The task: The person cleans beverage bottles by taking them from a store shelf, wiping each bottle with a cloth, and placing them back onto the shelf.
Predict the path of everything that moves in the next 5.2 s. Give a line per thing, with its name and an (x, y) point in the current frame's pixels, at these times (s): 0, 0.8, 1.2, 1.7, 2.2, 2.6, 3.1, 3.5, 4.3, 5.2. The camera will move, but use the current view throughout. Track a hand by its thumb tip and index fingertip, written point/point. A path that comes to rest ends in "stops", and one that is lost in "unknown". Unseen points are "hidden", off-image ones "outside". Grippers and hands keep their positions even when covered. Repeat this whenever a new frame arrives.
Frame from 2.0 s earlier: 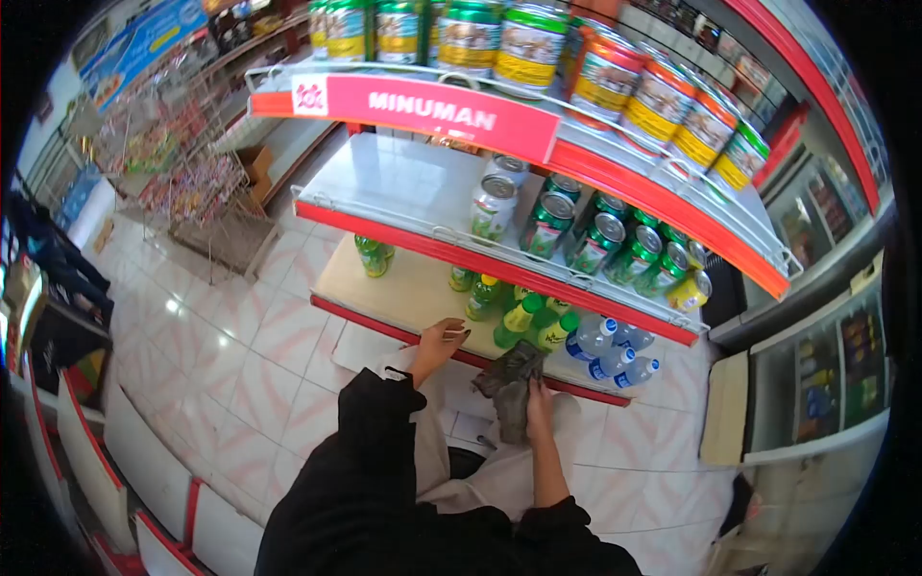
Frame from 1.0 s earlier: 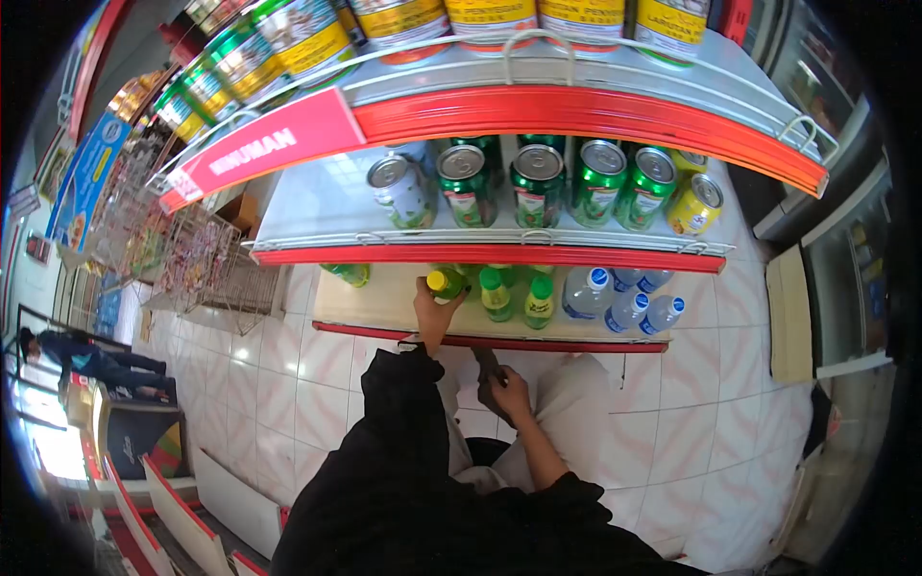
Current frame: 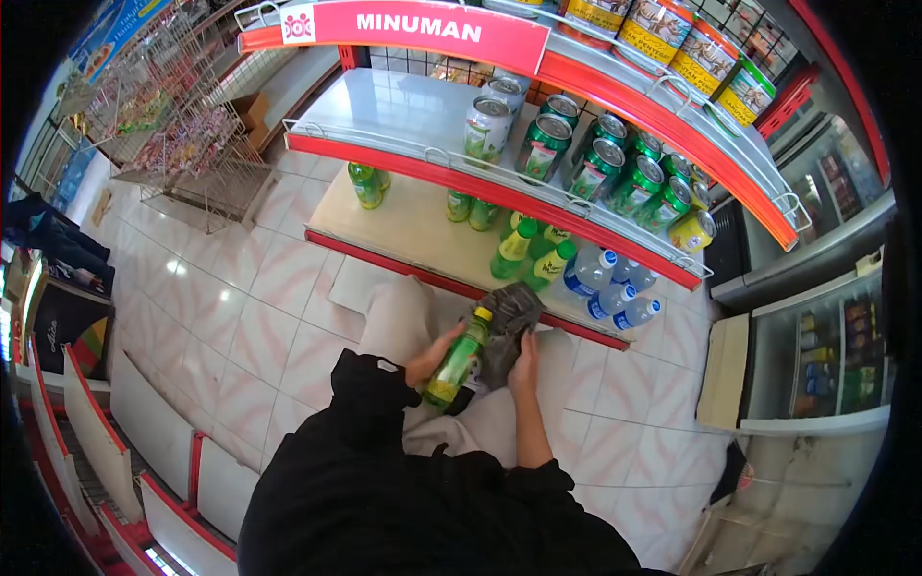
grey cloth: (507, 325) (489, 321) (491, 325) (490, 326) (495, 328) (493, 325) (491, 325) (495, 325) (496, 331) (485, 340)
left hand: (459, 324)/(476, 347) (467, 333)/(478, 345) (462, 328)/(446, 328) (467, 329)/(480, 344) (468, 330)/(486, 351) (467, 328)/(481, 352) (471, 329)/(483, 355) (464, 323)/(486, 347) (460, 326)/(460, 343) (464, 332)/(463, 345)
right hand: (523, 330)/(518, 319) (501, 327)/(493, 327) (499, 331)/(493, 330) (494, 332)/(492, 327) (499, 331)/(500, 328) (497, 332)/(497, 327) (492, 333)/(492, 329) (495, 337)/(494, 331) (486, 341)/(492, 335) (482, 340)/(487, 343)

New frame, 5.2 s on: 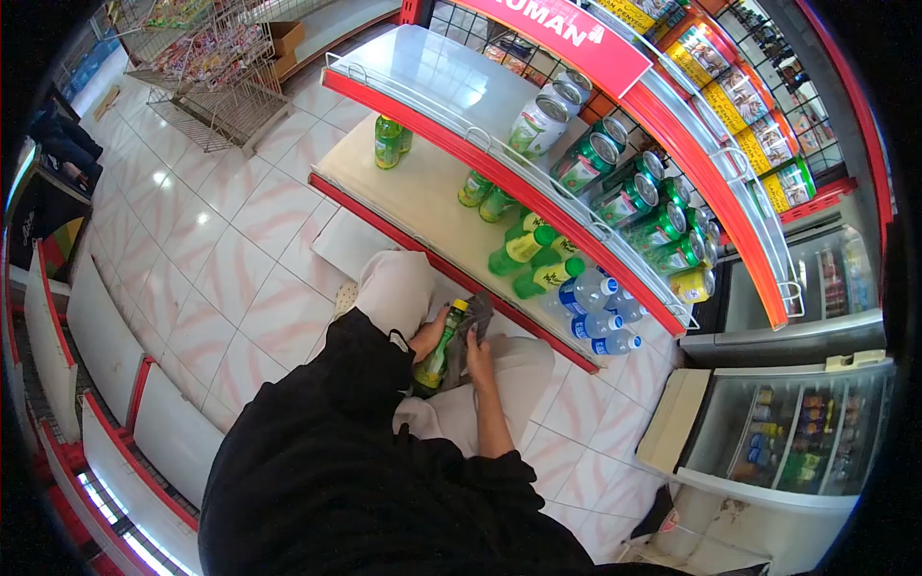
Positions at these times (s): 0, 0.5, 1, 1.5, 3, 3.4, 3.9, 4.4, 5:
green tea bottle with yellow cap: (438, 350) (427, 367) (428, 361) (427, 314) (444, 331) (447, 340) (455, 345) (442, 366) (425, 378)
grey cloth: (468, 331) (457, 330) (448, 315) (434, 352) (445, 357) (456, 339) (476, 344) (463, 360) (442, 359)
left hand: (449, 318)/(442, 330) (461, 330)/(455, 325) (435, 319)/(430, 296) (448, 300)/(447, 287) (462, 312)/(466, 307) (462, 318)/(476, 322) (468, 324)/(481, 332) (453, 313)/(467, 322) (426, 290)/(441, 299)
right hand: (466, 331)/(468, 334) (454, 337)/(461, 328) (455, 312)/(454, 313) (423, 380)/(437, 352) (445, 366)/(456, 346) (469, 326)/(472, 321) (500, 334)/(491, 333) (476, 362)/(474, 360) (446, 374)/(441, 372)

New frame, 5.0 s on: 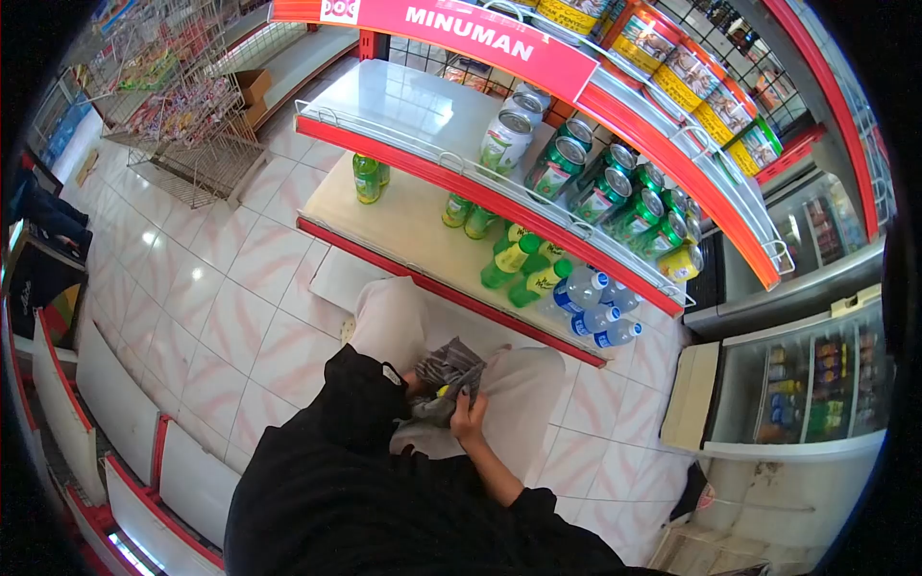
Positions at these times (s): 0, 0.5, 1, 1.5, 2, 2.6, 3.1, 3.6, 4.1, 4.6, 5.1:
grey cloth: (449, 377) (458, 384) (430, 377) (426, 373) (427, 372) (439, 415) (424, 368) (429, 376) (431, 374) (428, 375) (435, 388)
left hand: (425, 314)/(440, 320) (421, 319)/(438, 321) (503, 392)/(501, 360) (505, 390)/(503, 358) (503, 386)/(503, 357) (478, 372)/(475, 350) (488, 375)/(488, 355) (501, 394)/(498, 373) (500, 401)/(498, 381) (501, 380)/(498, 363) (500, 374)/(497, 365)
right hand: (455, 390)/(451, 390) (473, 398)/(463, 402) (449, 389)/(456, 380) (446, 386)/(454, 374) (461, 392)/(452, 382) (452, 379)/(447, 370) (457, 390)/(460, 376) (462, 393)/(455, 382) (463, 385)/(452, 377) (464, 377)/(451, 372) (470, 379)/(456, 374)

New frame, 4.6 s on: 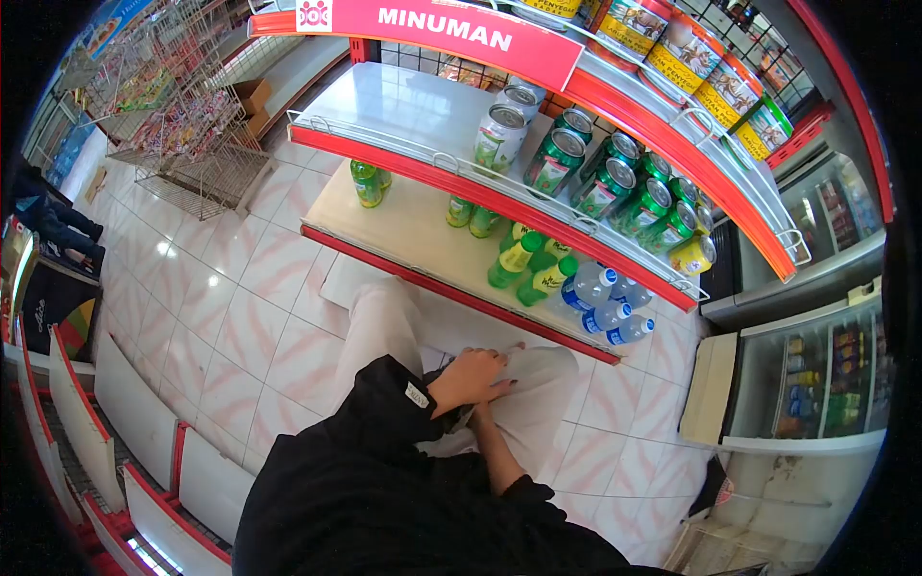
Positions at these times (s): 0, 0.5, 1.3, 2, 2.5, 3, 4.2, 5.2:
green tea bottle with yellow cap: hidden hidden hidden hidden (450, 416) hidden (442, 406) (431, 366)
grey cloth: (436, 377) (443, 391) (448, 377) (437, 375) (445, 374) (453, 372) (449, 378) (459, 388)
left hand: (506, 384)/(503, 366) (503, 379)/(500, 370) (487, 416)/(483, 412) (487, 422)/(499, 412) outside outside (462, 426)/(472, 399) (422, 338)/(427, 337)
right hand: (473, 379)/(460, 373) (477, 381)/(465, 376) (488, 410)/(477, 400) (462, 396)/(452, 385) (461, 385)/(451, 373) (462, 394)/(453, 381) (453, 377)/(449, 379) (458, 391)/(464, 389)

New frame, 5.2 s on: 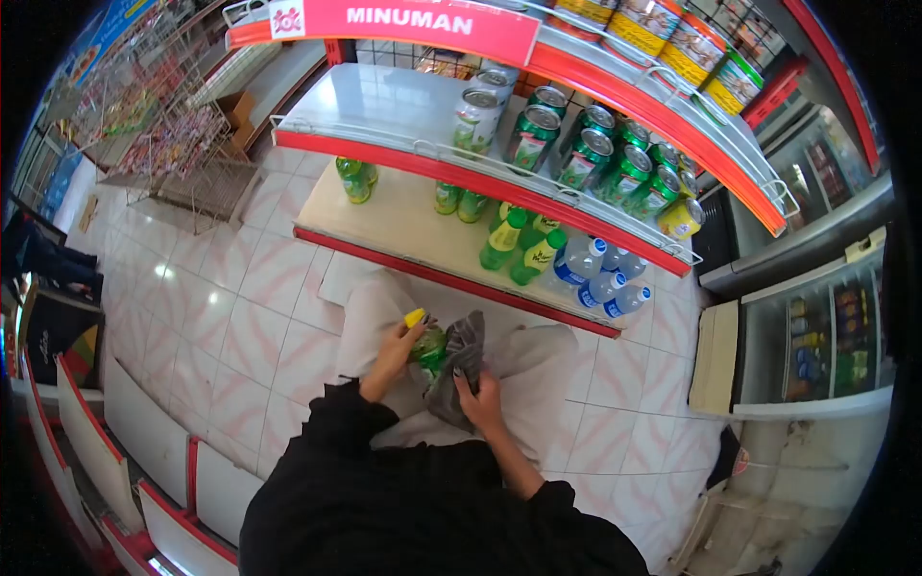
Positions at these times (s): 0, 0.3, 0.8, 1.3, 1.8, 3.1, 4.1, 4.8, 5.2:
green tea bottle with yellow cap: (429, 350) (432, 365) (439, 368) (420, 358) (439, 386) (446, 389) (445, 385) (439, 352) (422, 346)
grey cloth: (458, 367) (441, 364) (478, 392) (425, 362) (430, 357) (447, 403) (465, 384) (450, 396) (384, 310)
left hand: (418, 322)/(424, 321) (432, 340)/(441, 348) (410, 319)/(437, 334) (401, 316)/(436, 321) (423, 339)/(441, 339) (444, 350)/(468, 368) (444, 341)/(469, 360) (415, 296)/(453, 319) (368, 306)/(402, 289)
right hand: (457, 370)/(463, 368) (440, 370)/(448, 347) (478, 415)/(481, 392) (424, 372)/(427, 339) (431, 356)/(437, 326) (450, 396)/(455, 385) (473, 373)/(471, 372) (454, 412)/(453, 377) (392, 333)/(383, 301)

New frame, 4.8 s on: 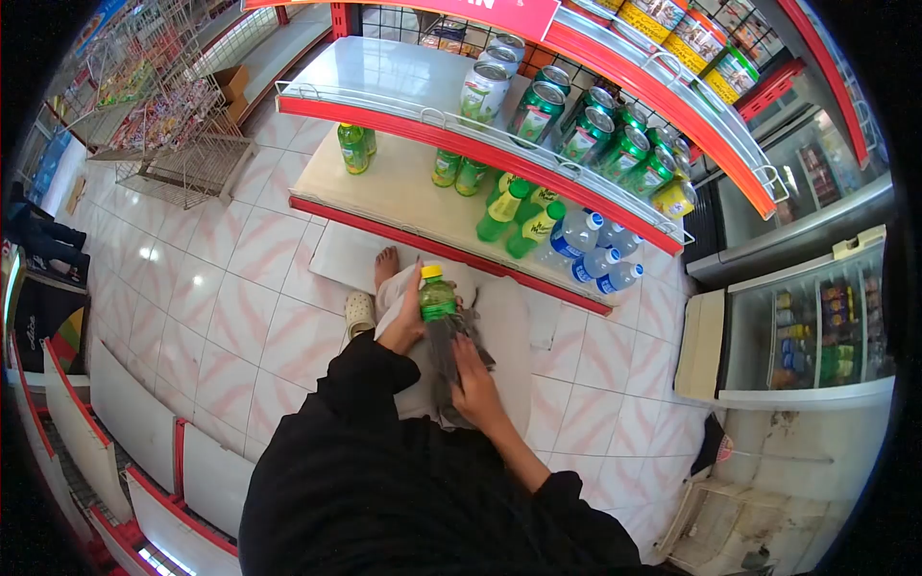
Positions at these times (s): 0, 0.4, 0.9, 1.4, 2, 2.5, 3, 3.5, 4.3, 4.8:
green tea bottle with yellow cap: (439, 317) (424, 310) (403, 301) (392, 295) (388, 309) (398, 308) (400, 328) (420, 333) (389, 318) (369, 321)
grey cloth: (452, 360) (387, 273) (412, 333) (381, 292) (420, 358) (402, 349) (392, 319) (416, 302) (406, 335) (367, 306)
left hand: (417, 260)/(454, 284) (368, 271)/(403, 255) (386, 261)/(427, 252) (367, 250)/(408, 244) (361, 267)/(408, 245) (376, 263)/(401, 264) (392, 271)/(429, 268) (407, 286)/(436, 264) (382, 284)/(419, 255) (353, 280)/(401, 256)
right hand: (456, 377)/(456, 341) (395, 296)/(387, 263) (428, 353)/(416, 317) (396, 321)/(384, 284) (424, 366)/(422, 335) (418, 379)/(405, 340) (410, 351)/(395, 314) (418, 306)/(426, 270) (412, 359)/(410, 330) (371, 312)/(367, 281)

